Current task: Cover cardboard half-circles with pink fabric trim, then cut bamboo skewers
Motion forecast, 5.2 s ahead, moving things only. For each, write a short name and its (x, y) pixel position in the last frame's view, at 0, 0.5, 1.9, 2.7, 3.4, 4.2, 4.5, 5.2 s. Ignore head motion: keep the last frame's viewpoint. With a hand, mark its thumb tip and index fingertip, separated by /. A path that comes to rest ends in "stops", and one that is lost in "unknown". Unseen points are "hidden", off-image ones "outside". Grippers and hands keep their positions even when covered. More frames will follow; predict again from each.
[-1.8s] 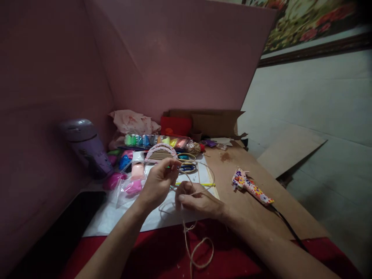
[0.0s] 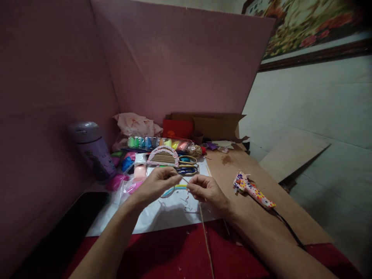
jute twine: (181, 181) (161, 186) (183, 185) (139, 171) (179, 209) (182, 196) (185, 215) (194, 218)
left hand: (184, 178)/(177, 185) (164, 157)/(160, 166) (189, 186)/(179, 188) (133, 153)/(133, 156) (191, 195)/(191, 203) (187, 202)/(189, 204) (199, 198)/(195, 209) (201, 210)/(198, 210)
right hand: (188, 185)/(190, 188) (182, 206)/(180, 205) (189, 183)/(191, 189) (187, 225)/(180, 222) (197, 174)/(193, 183) (193, 180)/(192, 177) (220, 159)/(218, 163) (227, 158)/(222, 161)

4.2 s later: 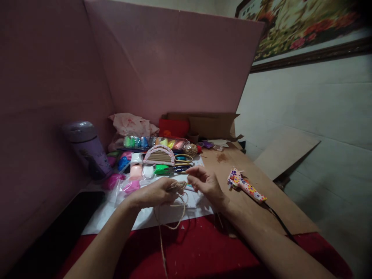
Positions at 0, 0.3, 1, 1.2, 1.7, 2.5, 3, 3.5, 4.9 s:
jute twine: (177, 192) (180, 210) (189, 214) (190, 217) (193, 219) (186, 205) (182, 197) (178, 194) (165, 207)
left hand: (182, 198)/(184, 200) (193, 193)/(190, 204) (196, 206)/(194, 207) (201, 206)/(194, 210) (200, 203)/(198, 211) (193, 190)/(188, 196) (191, 177)/(192, 178) (186, 174)/(190, 173) (166, 185)/(169, 183)
right hand: (188, 176)/(187, 174) (213, 156)/(211, 160) (220, 155)/(215, 158) (225, 152)/(216, 157) (220, 161)/(200, 184) (188, 183)/(191, 188) (189, 179)/(183, 183) (186, 180)/(187, 182) (203, 186)/(200, 186)

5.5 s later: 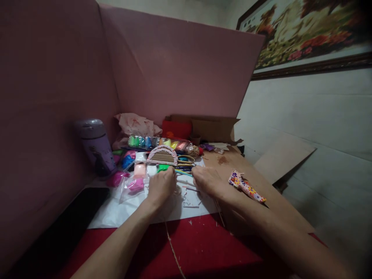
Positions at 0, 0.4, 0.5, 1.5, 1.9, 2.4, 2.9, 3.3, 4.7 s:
jute twine: (173, 195) (174, 212) (174, 212) (176, 202) (176, 202) (171, 192) (158, 201) stops
blue strip: (184, 173) (173, 168) (172, 167) (149, 156) stops
yellow strip: (184, 171) (169, 167) (167, 167) (135, 158) stops
left hand: (173, 177)/(172, 176) (180, 188)/(178, 190) (179, 188)/(178, 190) (186, 188)/(181, 183) (176, 180)/(174, 177) (161, 175)/(164, 174) (174, 144)/(171, 146) (176, 134)/(173, 136) (169, 136)/(171, 132)

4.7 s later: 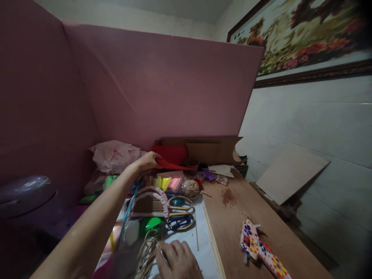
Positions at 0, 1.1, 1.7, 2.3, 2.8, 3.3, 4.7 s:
bundle of bamboo skewers: hidden hidden hidden hidden hidden (153, 150) (135, 115)
right hand: (153, 265)/(158, 252) (152, 264)/(157, 251) (157, 256)/(157, 251) (156, 259)/(158, 251) (154, 257)/(157, 251) (148, 270)/(157, 251) outside/(157, 262)

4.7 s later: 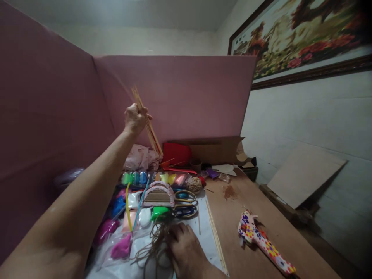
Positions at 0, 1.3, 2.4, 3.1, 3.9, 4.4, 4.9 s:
bundle of bamboo skewers: (146, 122) (194, 182) (123, 189) (124, 194) (115, 223) stops
long bamboo skewer: hidden hidden hidden hidden (131, 187) (146, 207) (152, 216)
left hand: (144, 107)/(145, 109) (160, 173)/(160, 175) (127, 196)/(124, 196) (123, 190)/(124, 187) (136, 184)/(139, 187) (145, 204)/(147, 205) (151, 208)/(153, 211)
right hand: (169, 254)/(166, 241) (187, 211)/(186, 221) (175, 240)/(167, 244) (171, 248)/(172, 264) (200, 208)/(193, 212) (181, 228)/(175, 227) (182, 227)/(176, 223)

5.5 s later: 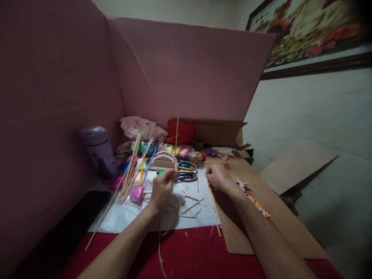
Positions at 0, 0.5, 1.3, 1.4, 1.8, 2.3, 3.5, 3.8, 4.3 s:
short bamboo skewer piece: (198, 184) (198, 185) (207, 163) (207, 162) (200, 162) (209, 159) hidden hidden hidden
long bamboo skewer: (214, 208) (214, 208) (214, 208) (214, 208) (214, 208) (214, 208) (216, 204) (215, 200) (180, 178)
right hand: (210, 175)/(206, 177) (198, 181)/(200, 182) (211, 171)/(212, 174) (210, 170)/(210, 174) (203, 172)/(203, 175) (207, 163)/(207, 165) (207, 183)/(202, 182) (207, 173)/(205, 176) (193, 157)/(191, 157)

